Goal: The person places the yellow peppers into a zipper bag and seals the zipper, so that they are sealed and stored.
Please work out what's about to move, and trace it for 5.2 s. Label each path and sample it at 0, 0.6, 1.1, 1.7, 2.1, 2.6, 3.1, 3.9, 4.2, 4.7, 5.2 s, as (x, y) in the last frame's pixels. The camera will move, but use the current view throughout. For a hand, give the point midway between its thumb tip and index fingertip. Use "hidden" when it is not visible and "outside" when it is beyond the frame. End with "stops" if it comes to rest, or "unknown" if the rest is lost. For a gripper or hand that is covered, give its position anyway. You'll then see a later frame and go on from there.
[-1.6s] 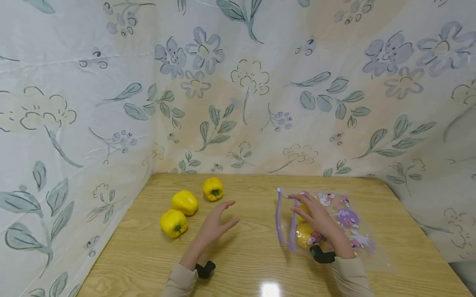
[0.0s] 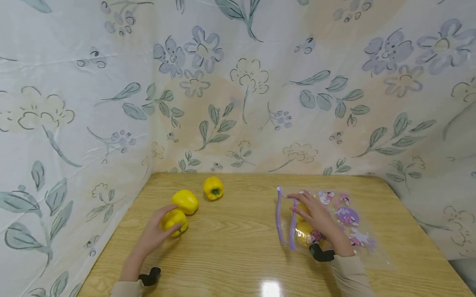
yellow bell pepper: (175, 223) (174, 222) (176, 225) (181, 227) (186, 223) (190, 221) (196, 220) (208, 220) (213, 218) (222, 216) (232, 214)
left hand: (180, 217) (175, 221) (178, 224) (183, 226) (187, 223) (193, 221) (199, 219) (215, 219) (220, 218) (227, 215) (236, 212)

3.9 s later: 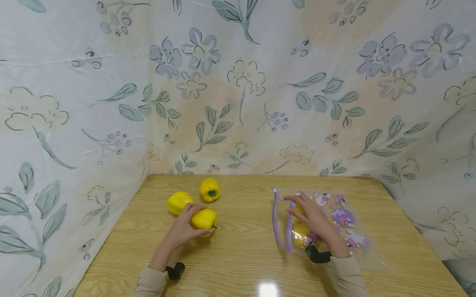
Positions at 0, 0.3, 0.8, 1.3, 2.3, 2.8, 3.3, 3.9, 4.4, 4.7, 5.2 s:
yellow bell pepper: (204, 220) (209, 219) (218, 217) (228, 214) (253, 212) (264, 208) (263, 208) (265, 209) (269, 211) (273, 212) (278, 214)
left hand: (211, 220) (216, 219) (223, 216) (232, 213) (251, 210) (267, 211) (268, 208) (265, 210) (267, 210) (271, 212) (276, 214)

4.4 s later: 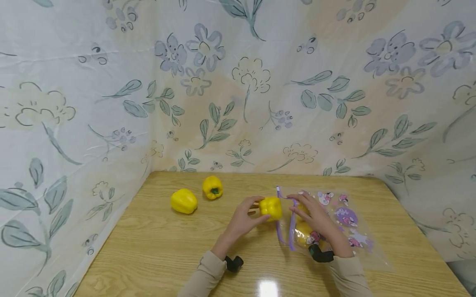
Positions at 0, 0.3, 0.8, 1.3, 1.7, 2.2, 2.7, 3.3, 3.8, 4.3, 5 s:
yellow bell pepper: (271, 209) (275, 210) (280, 212) (280, 214) (279, 214) (280, 212) (280, 212) (280, 213) (281, 212) (282, 211) (285, 211)
left hand: (269, 208) (273, 210) (278, 212) (278, 213) (275, 212) (274, 213) (274, 213) (275, 213) (278, 212) (281, 213) (285, 215)

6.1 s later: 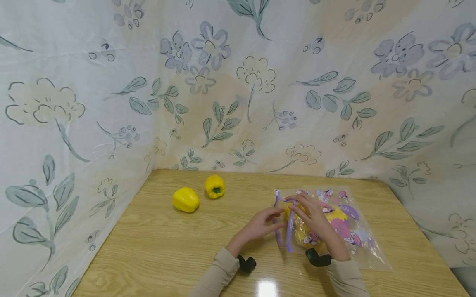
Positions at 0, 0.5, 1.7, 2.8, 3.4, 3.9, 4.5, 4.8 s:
yellow bell pepper: (186, 200) (186, 200) (186, 200) (186, 200) (187, 199) (189, 199) (194, 201) (200, 203)
left hand: (285, 218) (273, 216) (220, 194) (190, 191) (186, 195) (186, 197) (191, 200) (196, 202)

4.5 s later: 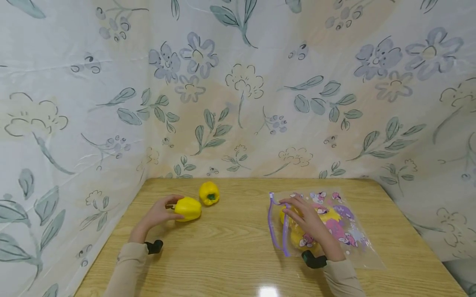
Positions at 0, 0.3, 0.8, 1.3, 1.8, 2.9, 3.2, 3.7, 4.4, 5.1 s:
yellow bell pepper: (188, 209) (193, 210) (204, 210) (217, 212) (228, 213) (249, 222) (256, 222) (268, 225) (275, 226) (282, 227)
left hand: (186, 208) (190, 210) (200, 211) (213, 212) (224, 212) (247, 221) (254, 221) (267, 224) (276, 227) (283, 228)

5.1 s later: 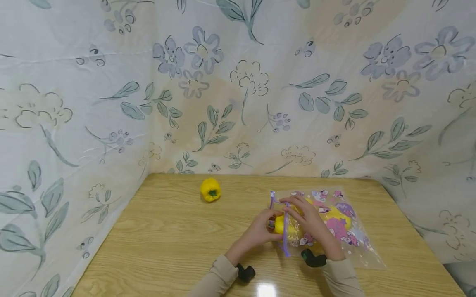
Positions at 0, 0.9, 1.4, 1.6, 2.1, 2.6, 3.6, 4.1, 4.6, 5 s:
yellow bell pepper: (285, 226) (285, 231) (285, 233) (285, 233) (286, 231) (286, 229) (293, 230) (295, 229) (293, 226) (292, 224)
left hand: (286, 227) (282, 230) (278, 228) (277, 228) (277, 228) (278, 226) (283, 230) (286, 229) (282, 227) (275, 225)

